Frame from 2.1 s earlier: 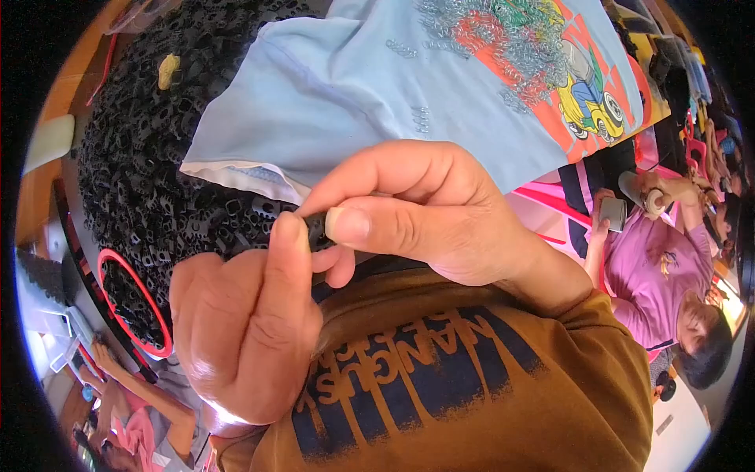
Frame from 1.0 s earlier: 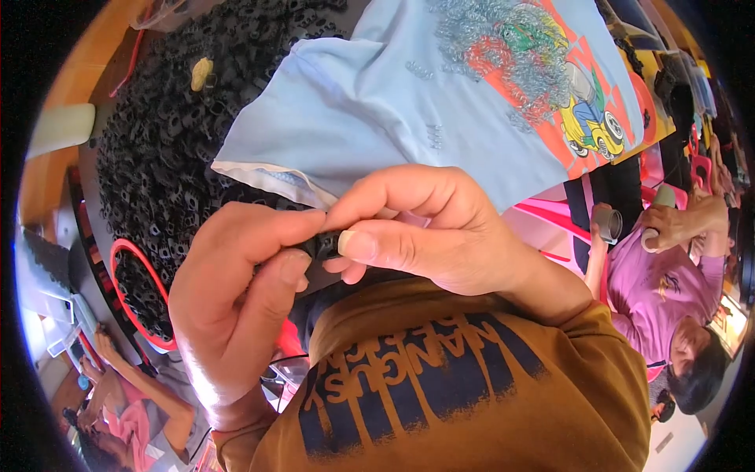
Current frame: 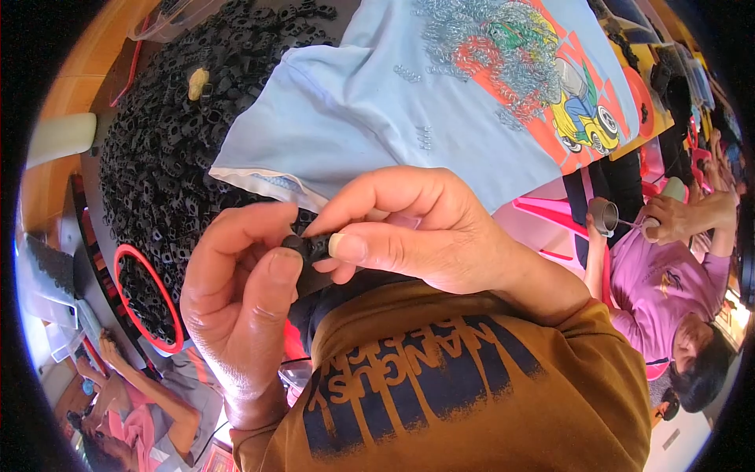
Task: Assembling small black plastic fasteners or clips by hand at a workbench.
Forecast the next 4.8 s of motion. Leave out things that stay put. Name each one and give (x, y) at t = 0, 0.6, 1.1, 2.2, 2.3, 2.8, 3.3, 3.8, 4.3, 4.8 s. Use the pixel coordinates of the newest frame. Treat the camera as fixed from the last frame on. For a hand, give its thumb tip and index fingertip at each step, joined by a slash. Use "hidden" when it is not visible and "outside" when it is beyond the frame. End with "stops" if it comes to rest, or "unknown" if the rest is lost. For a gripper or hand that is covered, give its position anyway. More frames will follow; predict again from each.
black plastic cord lock housing: (320, 247) (296, 275) (296, 268) (266, 283) (261, 280) (238, 277) hidden hidden hidden hidden
small black plastic plunger: (294, 245) (269, 278) (282, 266) hidden hidden hidden hidden hidden hidden hidden
left hand: (277, 251)/(279, 221) (261, 290)/(258, 268) (266, 281)/(270, 262) (288, 281)/(238, 257) (283, 273)/(231, 253) (251, 278)/(201, 237) (119, 118)/(118, 97) (261, 305)/(242, 291) (251, 279)/(239, 269) (295, 305)/(289, 293)
right hand: (342, 244)/(315, 244) (321, 283)/(289, 266) (315, 276)/(294, 264) (289, 283)/(265, 281) (282, 279)/(263, 284) (304, 300)/(276, 284) (306, 304)/(279, 289) (310, 310)/(280, 301) (305, 312)/(284, 303) (315, 310)/(283, 282)

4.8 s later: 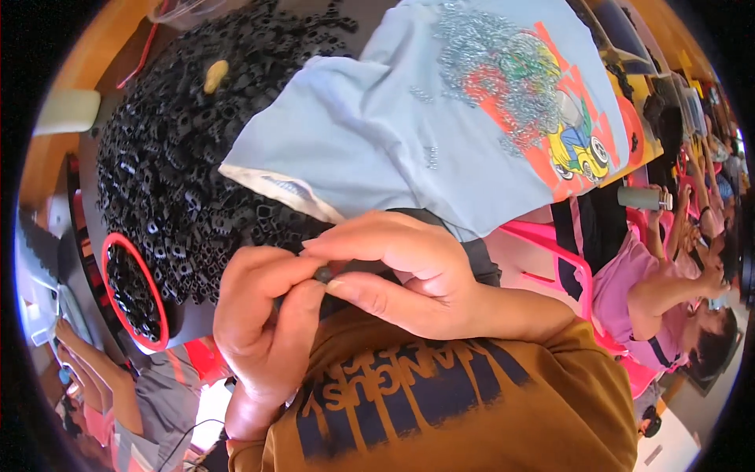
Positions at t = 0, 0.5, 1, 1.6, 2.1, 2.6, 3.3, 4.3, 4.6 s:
black plastic cord lock housing: hidden hidden hidden (282, 237) (377, 281) (501, 183) (532, 144) (431, 208) (420, 207)
small black plastic plunger: (322, 275) (294, 320) hidden hidden hidden hidden hidden hidden hidden
left hand: (314, 284)/(313, 265) (280, 325)/(282, 303) (239, 242)/(226, 226) (272, 257)/(261, 239) (308, 221)/(313, 195) (428, 174)/(422, 164) (420, 139)/(412, 134) (398, 201)/(397, 190) (387, 234)/(403, 201)
right hand: (343, 288)/(312, 249) (342, 287)/(317, 264) (326, 273)/(301, 257) (327, 271)/(300, 229) (371, 299)/(367, 263) (517, 191)/(494, 134) (560, 137)/(525, 111) (460, 208)/(408, 191) (442, 208)/(400, 191)

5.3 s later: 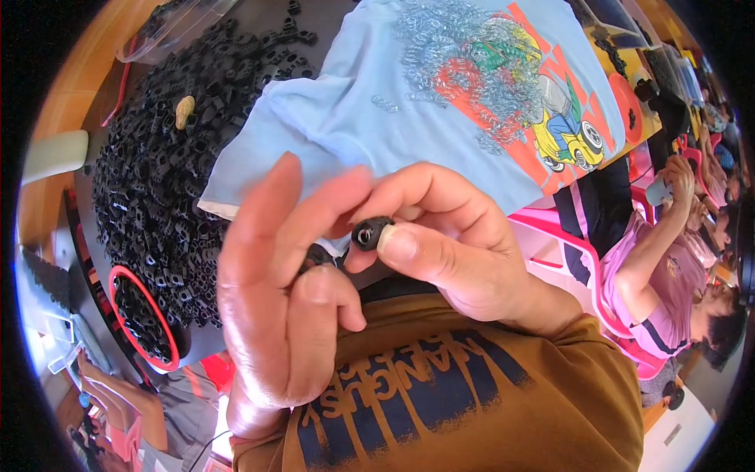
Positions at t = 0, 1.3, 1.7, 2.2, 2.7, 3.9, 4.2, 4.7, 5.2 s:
black plastic cord lock housing: (372, 232) (353, 246) (354, 253) (353, 254) (348, 256) (344, 257) (336, 278) (328, 274) (320, 273)
small black plastic plunger: (316, 257) (324, 261) (328, 259) (325, 258) (303, 260) (322, 257) (319, 281) hidden hidden
small metal coil spring: (365, 236) (344, 249) (344, 257) (339, 258) (335, 259) hidden hidden hidden hidden
left hand: (315, 263)/(265, 167) (313, 277)/(304, 245) (314, 276)/(307, 248) (316, 271)/(314, 238) (296, 273)/(287, 245) (307, 267)/(303, 243) (313, 295)/(300, 256) (331, 281)/(296, 244) (325, 276)/(286, 243)
right hand: (394, 236)/(359, 215) (370, 257)/(343, 233) (365, 268)/(344, 244) (361, 270)/(345, 248) (359, 273)/(343, 251) (348, 273)/(339, 244) (352, 298)/(329, 270) (338, 290)/(328, 283) (341, 281)/(305, 257)

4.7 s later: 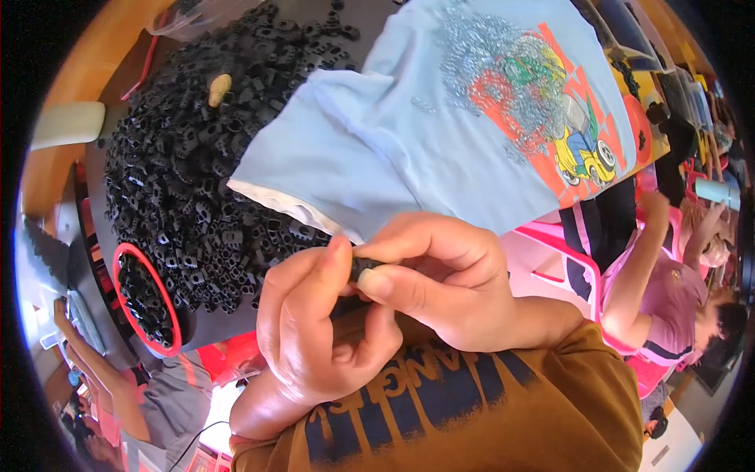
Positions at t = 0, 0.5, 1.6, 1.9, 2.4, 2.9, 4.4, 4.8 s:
black plastic cord lock housing: hidden hidden hidden hidden hidden hidden (298, 302) (334, 284)
left hand: (362, 277)/(340, 237) (358, 272)/(331, 235) (228, 320)/(216, 309) (257, 279)/(238, 263) (252, 264)/(238, 261) (218, 262)/(211, 248) (291, 312)/(285, 292) (307, 295)/(318, 272)
right hand: (373, 285)/(365, 278) (380, 276)/(346, 250) (340, 324)/(305, 310) (331, 328)/(304, 314) (331, 317)/(304, 306) (326, 316)/(302, 303) (319, 312)/(297, 282) (346, 290)/(335, 261)

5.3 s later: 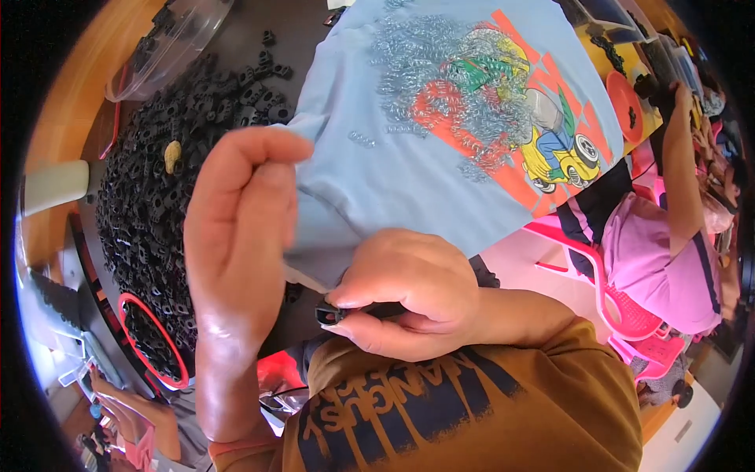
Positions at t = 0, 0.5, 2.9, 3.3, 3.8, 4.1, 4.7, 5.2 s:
black plastic cord lock housing: (330, 313) (327, 321) (324, 295) (321, 311) (303, 338) (303, 369) (307, 411) (312, 442)
small black plastic plunger: hidden hidden hidden hidden (255, 326) (272, 364) (288, 397) (300, 419)
small metal coil spring: (362, 139) hidden (318, 294) (320, 309) (306, 331) (303, 361) (314, 391) (323, 412)
left hand: (271, 172)/(294, 159) (345, 154)/(340, 150) (269, 312)/(272, 268) (270, 314)/(269, 284) (248, 337)/(212, 273) (275, 365)/(191, 330) (336, 427)/outside (300, 413)/(280, 418)
right hand: (336, 321)/(333, 301) (337, 326)/(334, 304) (336, 309)/(329, 287) (330, 325)/(322, 304) (312, 349)/(307, 330) (322, 380)/(307, 367) (348, 458)/(340, 452) (324, 450)/(308, 440)

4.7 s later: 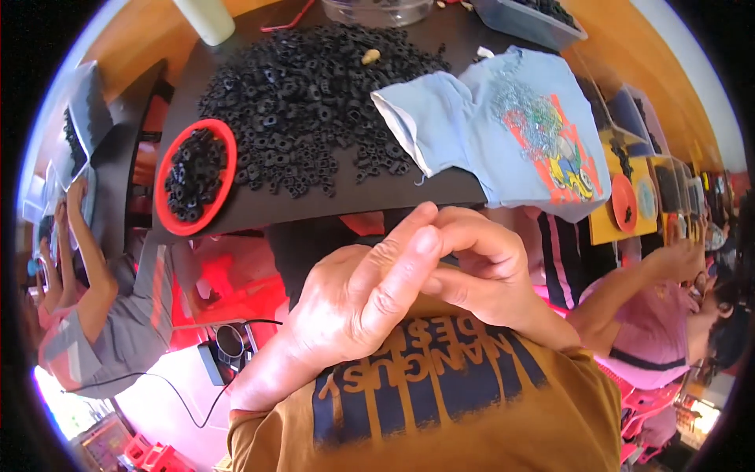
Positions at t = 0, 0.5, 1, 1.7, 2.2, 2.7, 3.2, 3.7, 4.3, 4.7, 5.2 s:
black plastic cord lock housing: (412, 214) (405, 238) (402, 211) (402, 206) (422, 194) (432, 183) (456, 74) hidden hidden hidden hidden
small black plastic plunger: (396, 203) (389, 232) (375, 214) (393, 201) hidden hidden hidden hidden hidden hidden hidden
small metal coil spring: (408, 214) (401, 240) (398, 212) hidden hidden hidden hidden hidden hidden hidden hidden
light blue T-shirt with cartoon car print: (505, 130) (505, 130) (505, 130) (505, 130) (505, 130) (505, 130) (505, 130) (505, 130) (507, 124) (510, 115) (512, 125)
left hand: (407, 264)/(426, 219) (377, 241)/(384, 209) (361, 221)/(369, 205) (377, 207)/(386, 188) (401, 212)/(411, 162) (417, 198)/(430, 152) (363, 205)/(376, 182) (362, 199)/(370, 176) (362, 168)/(371, 146) (358, 122)/(363, 106) (364, 116)/(364, 103)
right hand: (420, 283)/(425, 260) (408, 256)/(406, 232) (405, 228)/(400, 199) (408, 219)/(407, 192) (427, 204)/(424, 191) (438, 197)/(429, 186) (463, 85)/(457, 73) (396, 31)/(399, 23) (422, 112)/(425, 103) (487, 123)/(487, 116) (472, 148)/(469, 132)

